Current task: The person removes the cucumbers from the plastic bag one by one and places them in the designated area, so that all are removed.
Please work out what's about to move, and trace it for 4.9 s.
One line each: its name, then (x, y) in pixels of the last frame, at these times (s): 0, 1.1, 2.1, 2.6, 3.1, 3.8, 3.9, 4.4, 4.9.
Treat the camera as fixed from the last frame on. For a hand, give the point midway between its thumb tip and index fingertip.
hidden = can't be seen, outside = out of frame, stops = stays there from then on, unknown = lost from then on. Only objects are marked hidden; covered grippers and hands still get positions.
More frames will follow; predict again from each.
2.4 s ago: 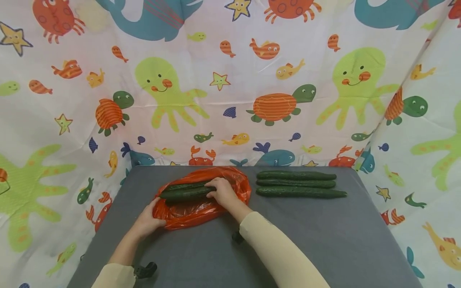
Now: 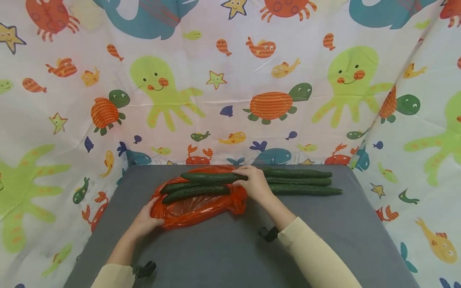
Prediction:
thick green cucumber: (222, 178) (260, 184) (291, 191) (295, 199) stops
right hand: (234, 177) (273, 184) (302, 193) (301, 197) (302, 196) (279, 185) (273, 181) (227, 183) (211, 192)

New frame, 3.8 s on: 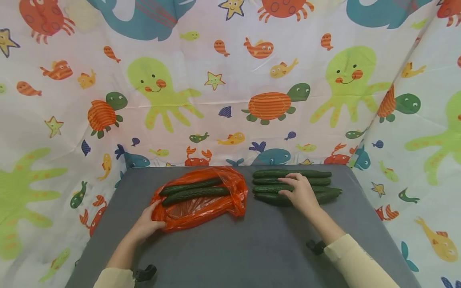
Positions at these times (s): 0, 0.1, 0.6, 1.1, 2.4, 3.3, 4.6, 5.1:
curved green cucumber: (197, 192) (197, 192) (197, 192) (197, 192) (196, 193) (192, 193) (190, 188) (229, 188)
right hand: (279, 186) (272, 182) (226, 185) (210, 194) (211, 190) (210, 190) (213, 186) (249, 188)

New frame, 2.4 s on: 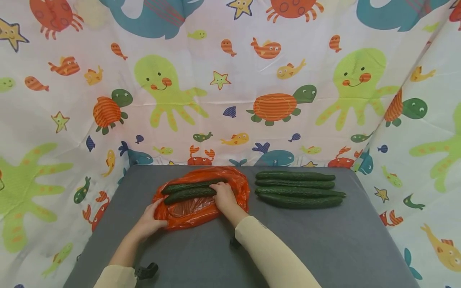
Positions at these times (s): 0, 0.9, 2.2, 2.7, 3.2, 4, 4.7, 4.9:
curved green cucumber: (199, 192) (195, 192) (193, 187) (232, 188) (273, 202) (304, 212) stops
right hand: (214, 190) (212, 189) (216, 186) (252, 189) (289, 202) (317, 212) (314, 195) (303, 188)

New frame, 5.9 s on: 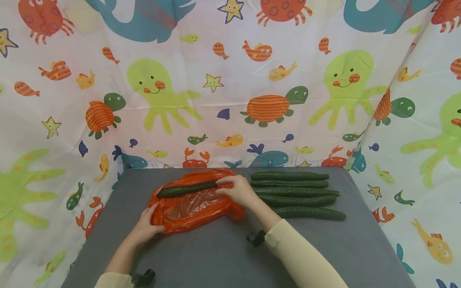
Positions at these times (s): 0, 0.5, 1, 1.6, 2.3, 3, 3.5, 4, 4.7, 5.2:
long green cucumber: (191, 189) (190, 190) (194, 192) (192, 193) (191, 196) (194, 195) (191, 197) (210, 197) (255, 206) (285, 220)
right hand: (219, 186) (204, 190) (209, 190) (212, 190) (210, 192) (212, 192) (214, 192) (235, 194) (275, 204) (304, 218)

